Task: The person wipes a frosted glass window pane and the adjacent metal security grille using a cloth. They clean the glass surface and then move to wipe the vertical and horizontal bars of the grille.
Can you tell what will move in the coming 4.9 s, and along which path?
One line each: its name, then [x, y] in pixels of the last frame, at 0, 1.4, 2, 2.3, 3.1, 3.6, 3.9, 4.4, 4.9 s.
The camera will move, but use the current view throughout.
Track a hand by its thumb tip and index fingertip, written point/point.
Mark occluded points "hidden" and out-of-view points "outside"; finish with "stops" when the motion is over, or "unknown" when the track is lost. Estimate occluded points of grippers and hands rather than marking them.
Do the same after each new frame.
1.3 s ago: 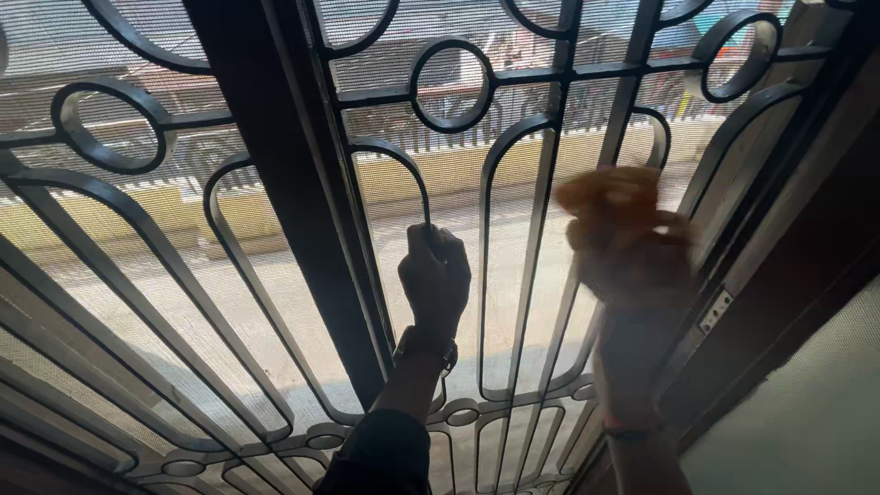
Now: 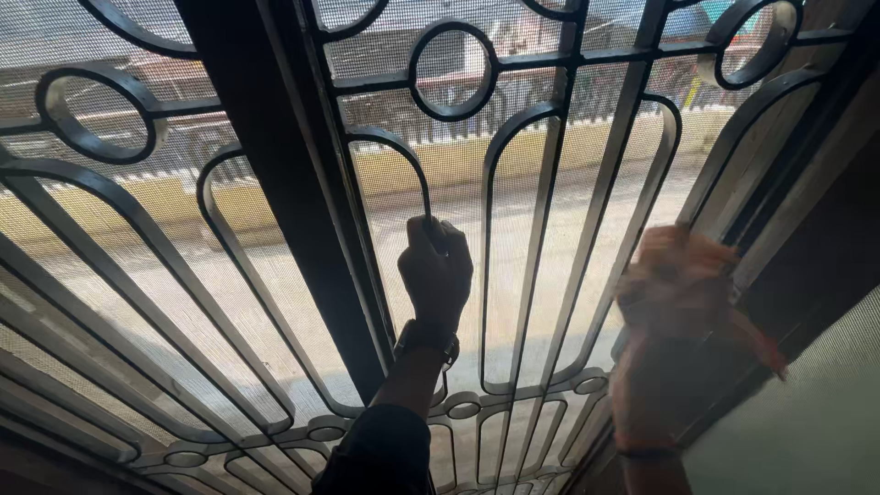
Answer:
orange cleaning cloth: [681, 275] [643, 268] [716, 171] [524, 285] [535, 236] [533, 256] [699, 225] [594, 247] [689, 254]
right hand: [577, 316]/[576, 294] [624, 264]/[623, 268] [756, 225]/[724, 197] [546, 287]/[529, 265] [557, 253]/[541, 228] [545, 266]/[545, 250] [656, 243]/[670, 220] [589, 279]/[593, 255] [652, 262]/[667, 234]

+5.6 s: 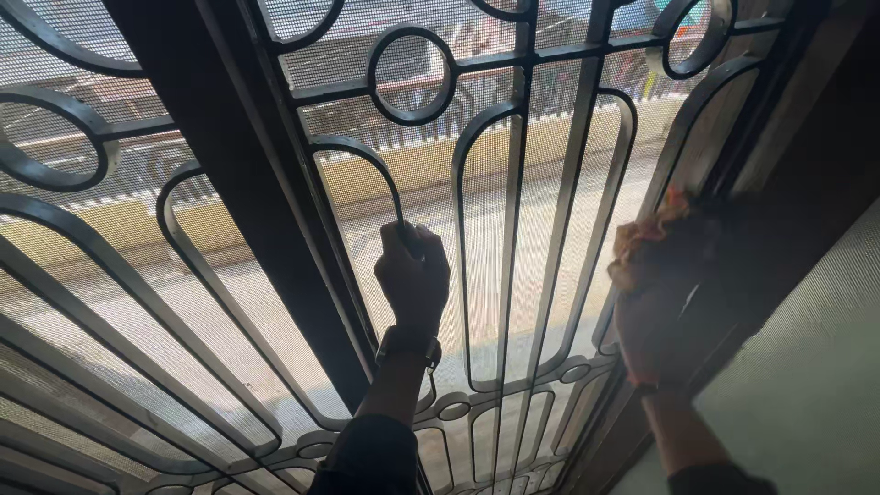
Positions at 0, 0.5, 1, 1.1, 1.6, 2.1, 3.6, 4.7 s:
orange cleaning cloth: [663, 241] [557, 263] [475, 323] [476, 320] [490, 285] [527, 254] [417, 276] [440, 201]
left hand: [420, 227]/[415, 236] [421, 226]/[416, 238] [420, 226]/[415, 238] [420, 226]/[414, 238] [418, 226]/[412, 232] [419, 226]/[412, 230] [389, 338]/[365, 335] [388, 344]/[370, 341]
right hand: [607, 242]/[616, 211] [579, 278]/[578, 248] [453, 357]/[467, 309] [462, 344]/[473, 293] [475, 301]/[477, 267] [526, 278]/[539, 245] [398, 312]/[408, 255] [423, 266]/[406, 228]

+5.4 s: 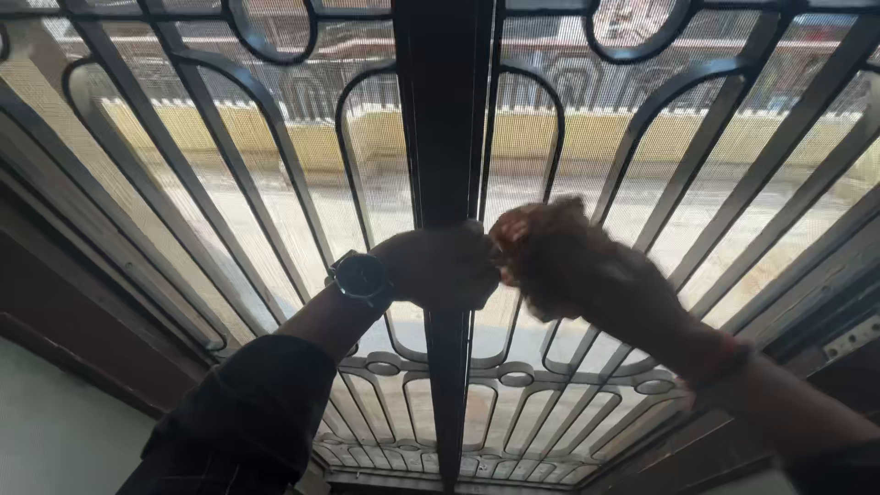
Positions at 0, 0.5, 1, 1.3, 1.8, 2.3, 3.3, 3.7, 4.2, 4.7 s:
orange cleaning cloth: [543, 247] [626, 215] [736, 164] [747, 200] [614, 266] [556, 276] outside hidden hidden outside
dark-framed frosted glass window panel: [838, 465] [838, 465] [838, 465] [838, 465] [838, 465] [838, 465] [838, 465] [838, 465] outside [677, 460]
left hand: [484, 285]/[471, 280] [481, 287]/[463, 286] [484, 287]/[464, 286] [483, 288]/[464, 288] [473, 287]/[457, 283] [474, 287]/[462, 284] [711, 434]/[703, 421] outside outside outside/[506, 470]
right hand: [549, 276]/[544, 222] [593, 260]/[574, 234] [649, 197]/[654, 192] [676, 214]/[671, 205] [592, 272]/[601, 240] [582, 291]/[568, 261] outside unknown

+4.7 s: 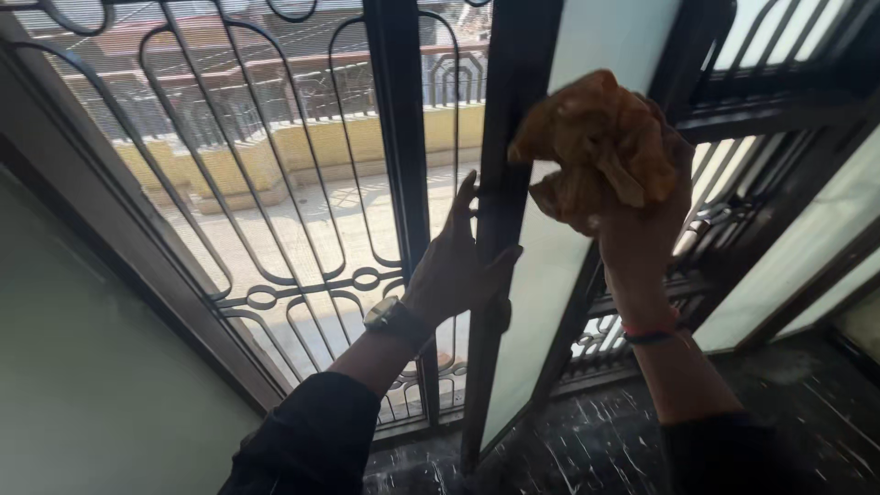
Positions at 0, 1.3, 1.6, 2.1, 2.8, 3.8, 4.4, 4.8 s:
orange cleaning cloth: [598, 151] [576, 73] [532, 108] [480, 195] [443, 216] [3, 416] [289, 254] [381, 167]
dark-framed frosted glass window panel: [564, 234] [531, 135] [519, 153] stops
dark-framed frosted glass window panel: [96, 357] [96, 357] [96, 357] [96, 357] [96, 357] [59, 452] [196, 332] [213, 200]
left hand: [520, 251]/[469, 167] [440, 179]/[422, 116] [439, 181]/[419, 123] [440, 185]/[421, 130] [362, 242]/[360, 201] outside [110, 369]/[142, 355] [352, 232]/[307, 179]
right hand: [581, 172]/[631, 133] [488, 106]/[483, 85] [505, 121]/[502, 109] [487, 205]/[483, 186] [465, 184]/[474, 160] [33, 433]/outside [267, 289]/[284, 223] [349, 205]/[352, 163]

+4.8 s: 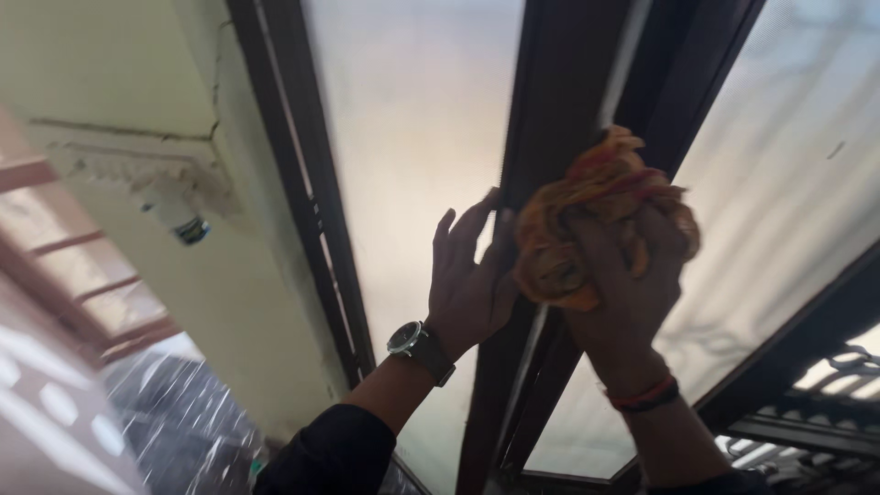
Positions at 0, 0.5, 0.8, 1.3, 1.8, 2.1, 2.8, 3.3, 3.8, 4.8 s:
orange cleaning cloth: [598, 220] [605, 121] [587, 119] [576, 177] [558, 167] [488, 93] [437, 153] [407, 134] [394, 93] [404, 81]
dark-framed frosted glass window panel: [419, 206] [414, 150] [420, 143] [436, 189] [406, 167] [375, 144] stops
left hand: [529, 270]/[506, 208] [539, 251]/[554, 173] [543, 223]/[554, 154] [441, 216]/[449, 147] [429, 225]/[437, 157] [428, 225]/[435, 158] [370, 133]/[351, 87] [368, 141]/[351, 97] [361, 138]/[351, 98] [350, 139]/[342, 101]
right hand: [544, 246]/[573, 210] [571, 150]/[587, 95] [565, 149]/[569, 95] [557, 179]/[556, 149] [541, 148]/[555, 123] [500, 108]/[496, 87] [448, 169]/[448, 132] [418, 147]/[412, 113] [384, 116]/[372, 78] [408, 115]/[389, 83]

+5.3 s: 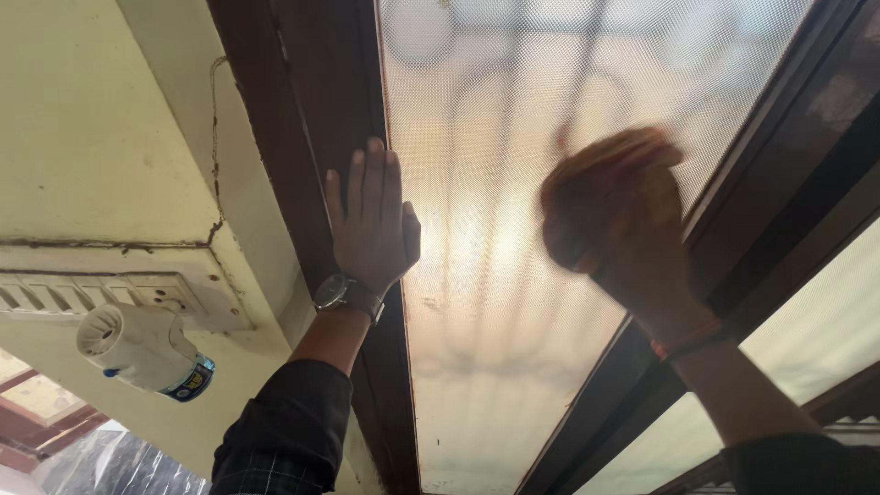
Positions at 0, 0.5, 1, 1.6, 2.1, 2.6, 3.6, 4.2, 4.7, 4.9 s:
orange cleaning cloth: [608, 193] [502, 176] [683, 180] [686, 168] [448, 160] [591, 163] [436, 124] [602, 224] [443, 147] [462, 253]
right hand: [590, 206]/[598, 165] [474, 184]/[492, 144] [579, 189]/[603, 153] [625, 155]/[634, 135] [437, 177]/[452, 130] [598, 163]/[582, 128] [412, 166]/[415, 118] [582, 220]/[571, 210] [415, 189]/[421, 142] [451, 259]/[451, 219]

